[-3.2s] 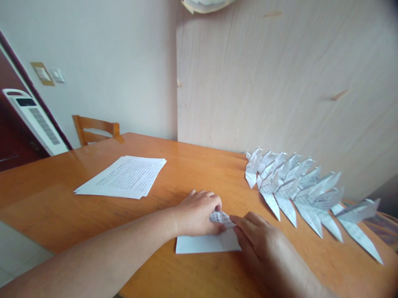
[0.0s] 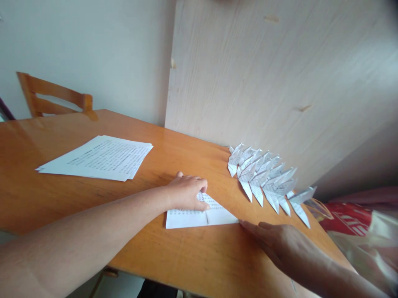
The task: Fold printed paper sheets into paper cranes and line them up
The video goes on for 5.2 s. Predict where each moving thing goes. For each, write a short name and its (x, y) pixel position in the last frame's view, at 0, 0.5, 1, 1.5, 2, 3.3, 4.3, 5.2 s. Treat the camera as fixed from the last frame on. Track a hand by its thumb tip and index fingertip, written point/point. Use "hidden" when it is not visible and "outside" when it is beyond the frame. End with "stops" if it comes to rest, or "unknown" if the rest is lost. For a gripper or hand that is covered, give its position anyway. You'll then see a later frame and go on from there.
folded printed paper sheet: (200, 215) (201, 215) (200, 216) (198, 217) (198, 217) (196, 212) (199, 212) (220, 178)
left hand: (209, 208)/(204, 195) (210, 208)/(204, 195) (209, 209)/(203, 195) (210, 209)/(204, 190) (210, 209)/(204, 189) (198, 191)/(197, 190) (197, 193)/(207, 192) (186, 149)/(192, 159)

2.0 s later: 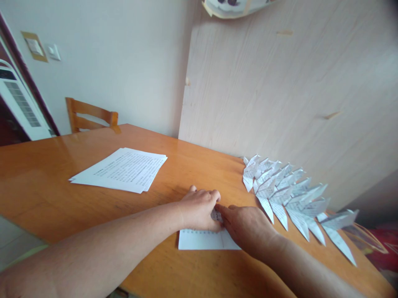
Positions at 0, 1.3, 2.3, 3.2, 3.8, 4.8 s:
folded printed paper sheet: (211, 237) (210, 230) (213, 231) (235, 193) (238, 195) (224, 238)
left hand: (225, 228)/(218, 205) (211, 206)/(210, 205) (211, 209)/(221, 208) (199, 162)/(205, 172) (225, 190)/(222, 192) (214, 205)/(217, 203)
right hand: (225, 217)/(219, 212) (243, 238)/(249, 241) (249, 229)/(249, 231) (259, 210)/(254, 222) (250, 209)/(247, 227) (247, 218)/(247, 223)

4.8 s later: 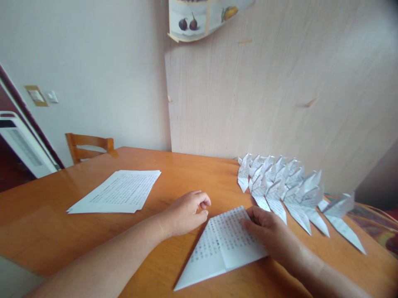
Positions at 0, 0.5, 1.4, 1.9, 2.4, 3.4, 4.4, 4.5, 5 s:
folded printed paper sheet: (221, 246) (221, 246) (213, 256) stops
left hand: (207, 213)/(210, 210) (212, 235)/(214, 228) (213, 238)/(213, 226) (212, 238)/(214, 223) (212, 237)/(213, 228) (213, 237)/(214, 229) (213, 236)/(212, 223) (212, 236)/(212, 224) (207, 231)/(212, 224)
right hand: (241, 221)/(243, 226) (241, 217)/(234, 218) (237, 253)/(225, 253) (240, 264)/(228, 263) (241, 267)/(232, 269) (246, 269)/(231, 269) (244, 278)/(233, 269) (244, 276)/(232, 267) (241, 276)/(229, 264)

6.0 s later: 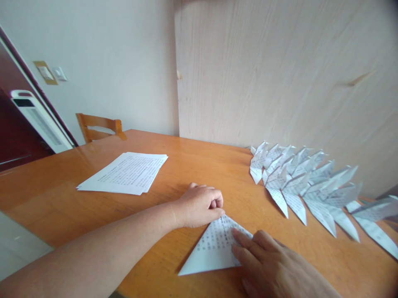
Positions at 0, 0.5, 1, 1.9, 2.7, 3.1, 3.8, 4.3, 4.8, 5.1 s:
folded printed paper sheet: (220, 248) (219, 247) (218, 246) (218, 246) (229, 244) stops
left hand: (222, 212)/(219, 211) (220, 210)/(218, 210) (225, 206)/(219, 208) (221, 201)/(219, 204) (237, 248)/(236, 230) (234, 252)/(234, 229) (214, 244)/(230, 224) (239, 254)/(234, 229) (238, 257)/(233, 229) (238, 258)/(231, 227)
right hand: (243, 270)/(238, 259) (244, 271)/(239, 260) (242, 271)/(239, 261) (247, 275)/(240, 266) (258, 281)/(239, 265) (268, 281)/(243, 267) unknown

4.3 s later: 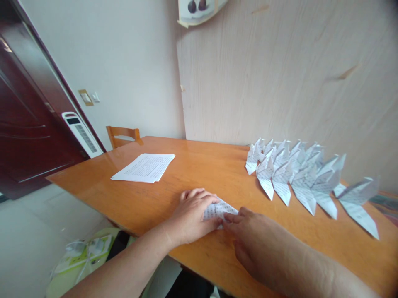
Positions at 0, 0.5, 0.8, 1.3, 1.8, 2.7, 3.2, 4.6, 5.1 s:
folded printed paper sheet: (218, 212) (218, 215) (218, 215) (218, 213) (218, 213) (224, 216) stops
left hand: (223, 221)/(222, 205) (223, 224)/(221, 205) (223, 224)/(219, 204) (225, 225)/(215, 188) (224, 223)/(213, 182) (224, 223)/(222, 196) stops
right hand: (239, 243)/(226, 239) (235, 219)/(227, 218) (236, 220)/(226, 217) (229, 214)/(220, 202) (225, 210)/(216, 198) (231, 209)/(221, 200) (247, 214)/(231, 206) (269, 229)/(256, 225) (254, 223)/(243, 219)

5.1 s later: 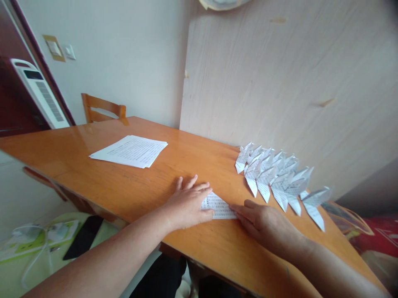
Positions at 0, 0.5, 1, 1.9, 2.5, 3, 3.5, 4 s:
folded printed paper sheet: (215, 207) (212, 205) (211, 205) (215, 206) (215, 206) (206, 206) (203, 210) (193, 201)
left hand: (214, 213)/(215, 190) (214, 214)/(208, 184) (213, 214)/(210, 183) (214, 211)/(213, 187) (212, 210)/(213, 187) (204, 192)/(205, 182) (196, 224)/(201, 199) (183, 207)/(191, 203)
right hand: (241, 216)/(231, 212) (221, 200)/(217, 200) (214, 195)/(208, 190) (251, 223)/(237, 216) (264, 241)/(250, 236) (255, 252)/(244, 237) (257, 253)/(244, 240) (232, 260)/(225, 242)

